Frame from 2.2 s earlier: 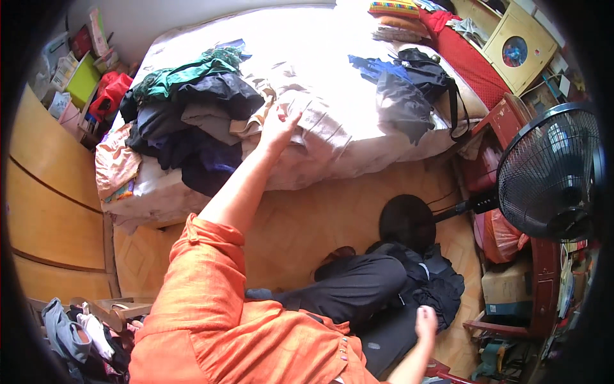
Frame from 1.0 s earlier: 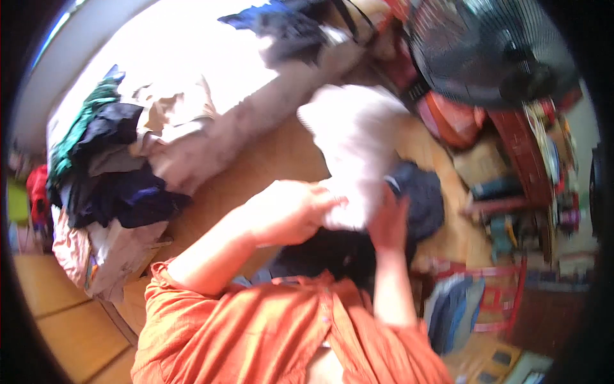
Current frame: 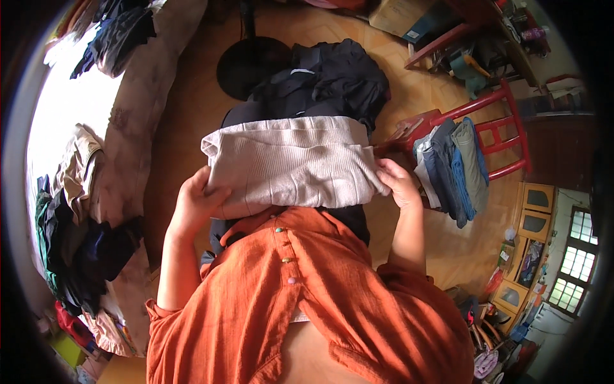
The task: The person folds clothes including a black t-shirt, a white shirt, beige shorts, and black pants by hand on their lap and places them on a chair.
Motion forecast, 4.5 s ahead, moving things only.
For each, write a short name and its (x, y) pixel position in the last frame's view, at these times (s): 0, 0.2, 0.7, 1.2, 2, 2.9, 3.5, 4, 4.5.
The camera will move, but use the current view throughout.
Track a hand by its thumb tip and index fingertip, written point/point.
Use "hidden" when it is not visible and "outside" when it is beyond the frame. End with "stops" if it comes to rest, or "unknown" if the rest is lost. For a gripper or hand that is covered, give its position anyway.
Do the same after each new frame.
white ribbed knit garment: (293, 165) (298, 181) (296, 162) (291, 157) (289, 160) (363, 166) (481, 167) (467, 150) (471, 166)
left hand: (227, 191)/(225, 176) (235, 255)/(231, 257) (213, 178)/(216, 165) (191, 171)/(192, 155) (261, 176)/(262, 148) (226, 142)/(230, 124) (464, 82)/(456, 68) (209, 105)/(210, 102) (100, 194)/(80, 195)
right hand: (379, 173)/(374, 163) (407, 202)/(408, 193) (391, 139)/(389, 137) (396, 138)/(397, 137) (347, 153)/(356, 125) (397, 155)/(395, 140) (515, 211)/(521, 216) (467, 169)/(474, 166) (348, 111)/(346, 99)

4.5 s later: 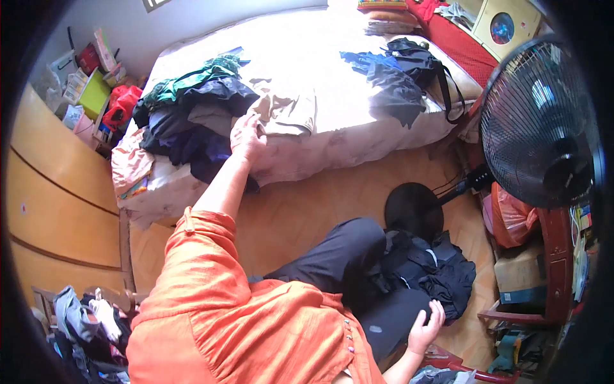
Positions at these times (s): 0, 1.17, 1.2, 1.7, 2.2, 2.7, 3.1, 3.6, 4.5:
beige jacket: (283, 110) (337, 143) (349, 161) (360, 275) (373, 280) (383, 291) (391, 290) (368, 287) (363, 278)
left hand: (269, 140)/(260, 117) (301, 144)/(315, 137) (306, 163)/(321, 156) (316, 232)/(330, 235) (343, 300)/(362, 267) (358, 319)/(385, 290) (323, 219)/(346, 208) (300, 205)/(304, 208) (302, 218)/(316, 213)
right hand: (429, 314)/(437, 307) (407, 267)/(404, 262) (405, 265)/(404, 259) (415, 324)/(402, 300) (384, 331)/(397, 320) (399, 341)/(419, 320) (442, 371)/(458, 355) (422, 369)/(427, 361) (415, 302)/(425, 292)

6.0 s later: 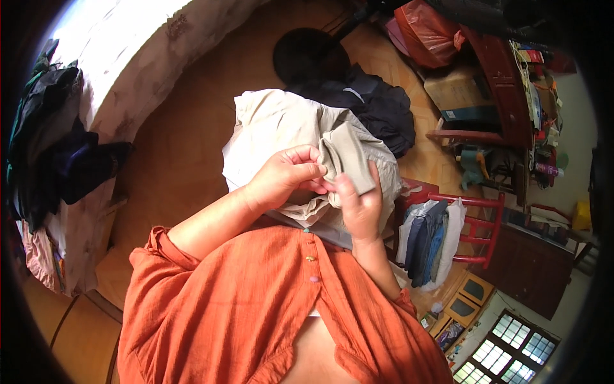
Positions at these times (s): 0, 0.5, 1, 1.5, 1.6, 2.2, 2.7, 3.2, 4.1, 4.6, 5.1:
beige jacket: (302, 144) (303, 145) (303, 143) (317, 161) (312, 161) (316, 164) (330, 171) (336, 178) (318, 165) (307, 162) (300, 162)
left hand: (321, 167)/(321, 165) (318, 162)/(322, 163) (315, 157)/(321, 161) (272, 133)/(284, 127) (234, 123)/(241, 113) (252, 171)/(250, 152) (258, 169)/(272, 159) (242, 157)/(250, 156) (268, 164)/(268, 132) (256, 194)/(263, 177) (257, 215)/(264, 210)
right hand: (338, 176)/(344, 172) (353, 170)/(350, 159) (356, 167)/(347, 158) (397, 159)/(381, 151) (402, 160)/(385, 152) (411, 176)/(409, 162) (428, 191)/(436, 169) (435, 213)/(446, 192) (365, 167)/(387, 141) (359, 122)/(356, 126) (370, 105)/(353, 128)

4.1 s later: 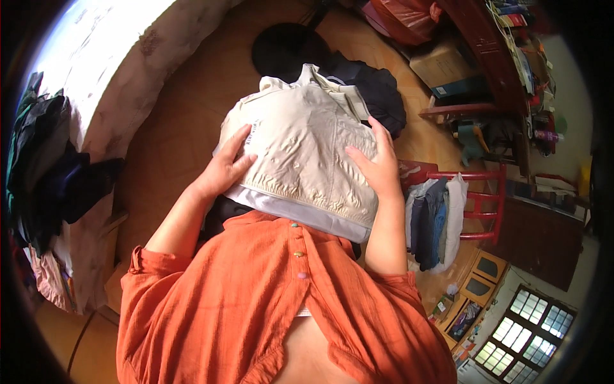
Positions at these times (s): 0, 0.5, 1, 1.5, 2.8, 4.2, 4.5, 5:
beige jacket: (302, 154) (292, 152) (285, 153) (279, 145) (321, 127) (295, 159) (290, 158) (295, 161)
left hand: (253, 158)/(250, 127) (242, 189)/(246, 171) (245, 210)/(251, 204) (263, 212)/(265, 200) (258, 199)/(264, 193) (199, 118)/(250, 118) (195, 158)/(200, 137) (191, 159)/(189, 139)
right hand: (351, 149)/(371, 121) (342, 106)/(341, 111) (352, 88)/(338, 114) (320, 69)/(313, 67) (459, 102)/(456, 76) (299, 234)/(280, 225) (409, 179)/(411, 169) (387, 191)/(389, 183)

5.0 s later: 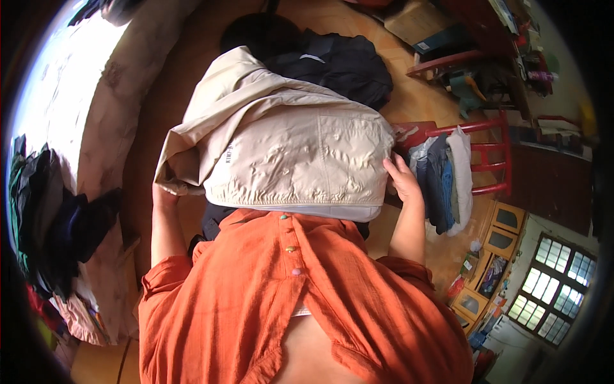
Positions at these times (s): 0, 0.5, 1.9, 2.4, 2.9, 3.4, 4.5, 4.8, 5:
beige jacket: (283, 149) (300, 147) (281, 143) (293, 136) (257, 142) (340, 101) (337, 126) stops
left hand: (182, 172)/(177, 153) (183, 161)/(192, 158) (208, 94)/(232, 61) (189, 143)/(205, 153) (258, 106)/(265, 95) (245, 107)/(240, 90) (213, 96)/(233, 93) stops
right hand: (384, 159)/(387, 150) (420, 162)/(423, 156) (309, 137)/(328, 88) (386, 101)/(382, 93) (283, 78)/(282, 55) (476, 42)/(461, 26) (473, 103)/(456, 88) (469, 104)/(452, 91) (463, 103)/(445, 91)

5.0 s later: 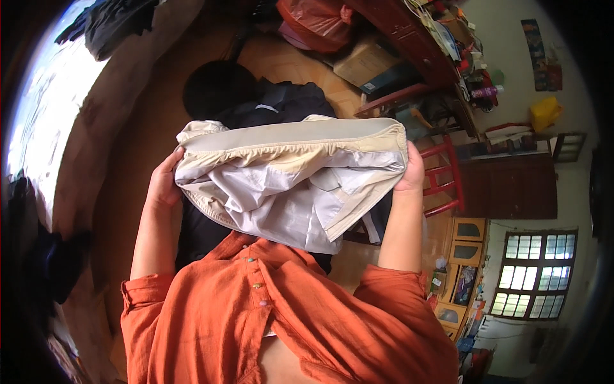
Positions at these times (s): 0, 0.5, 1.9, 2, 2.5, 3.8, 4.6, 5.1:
beige jacket: (288, 175) (279, 180) (456, 117) (452, 113) (346, 173) (368, 195) (358, 204) (383, 215)
left hand: (180, 147)/(196, 144) (179, 148)/(195, 147) (319, 223)/(323, 211) (299, 210)/(301, 201) (280, 194)/(284, 192) (261, 136)/(263, 133) (254, 131)/(256, 124) (324, 190)/(340, 183)
right hand: (404, 139)/(387, 132) (375, 163)/(374, 162) (537, 75)/(529, 70) (531, 88)/(523, 85) (383, 137)/(375, 136) (389, 147)/(384, 143) (383, 152)/(380, 146) (397, 158)/(394, 152)

